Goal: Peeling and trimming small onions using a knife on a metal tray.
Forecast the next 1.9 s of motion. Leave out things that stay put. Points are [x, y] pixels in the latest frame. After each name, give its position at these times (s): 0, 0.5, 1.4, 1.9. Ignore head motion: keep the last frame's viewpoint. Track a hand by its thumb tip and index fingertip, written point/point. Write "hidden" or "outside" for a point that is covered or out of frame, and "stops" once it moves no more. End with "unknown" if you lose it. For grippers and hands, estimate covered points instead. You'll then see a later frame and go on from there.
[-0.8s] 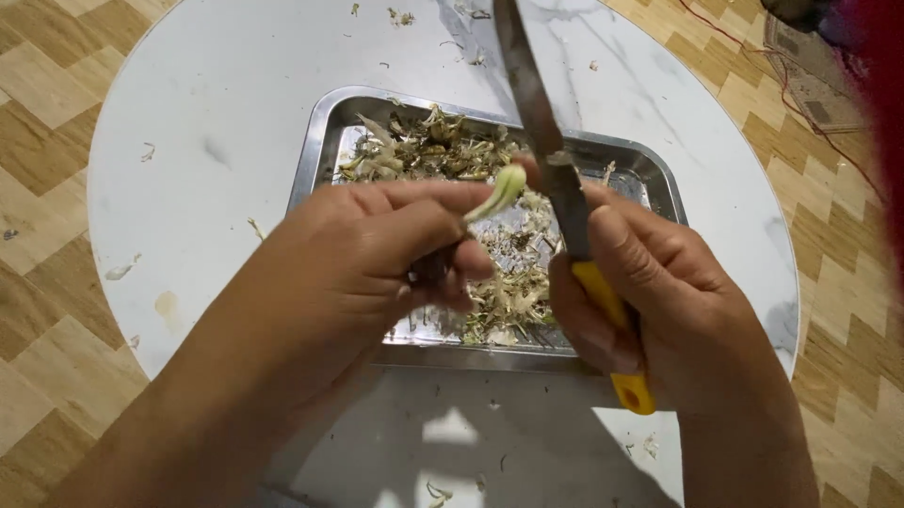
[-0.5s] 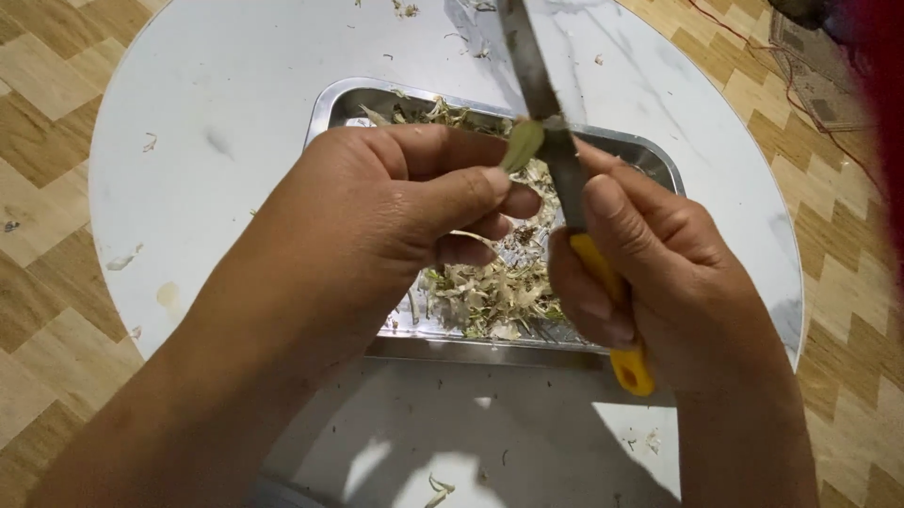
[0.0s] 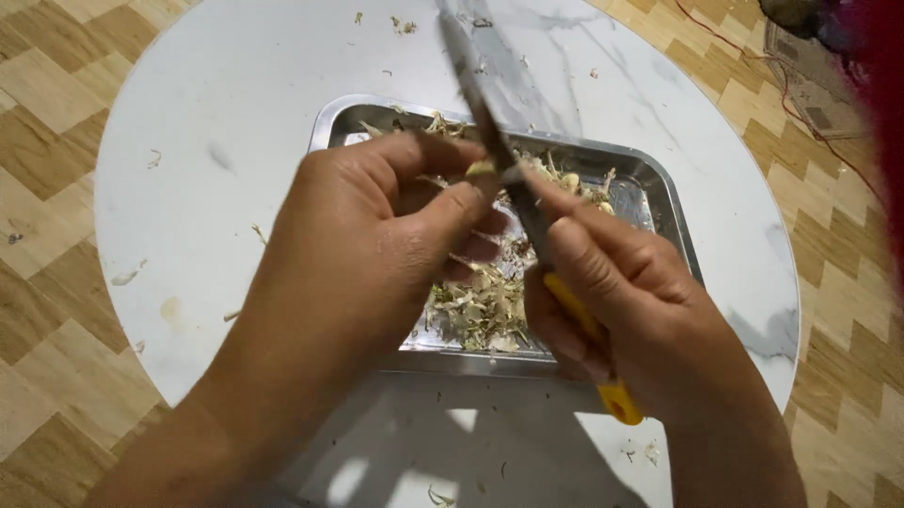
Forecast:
yellow-handled knife: [531, 219] [574, 225] [627, 336] [652, 391]
small pale green onion: [482, 172] [454, 185] [463, 202] [460, 156]
left hand: [500, 180]/[512, 165] [452, 195]/[447, 193] [465, 215]/[460, 230] [452, 167]/[467, 165]
right hand: [560, 243]/[494, 165] [608, 231]/[510, 197] [516, 266]/[481, 191] [535, 228]/[503, 259]

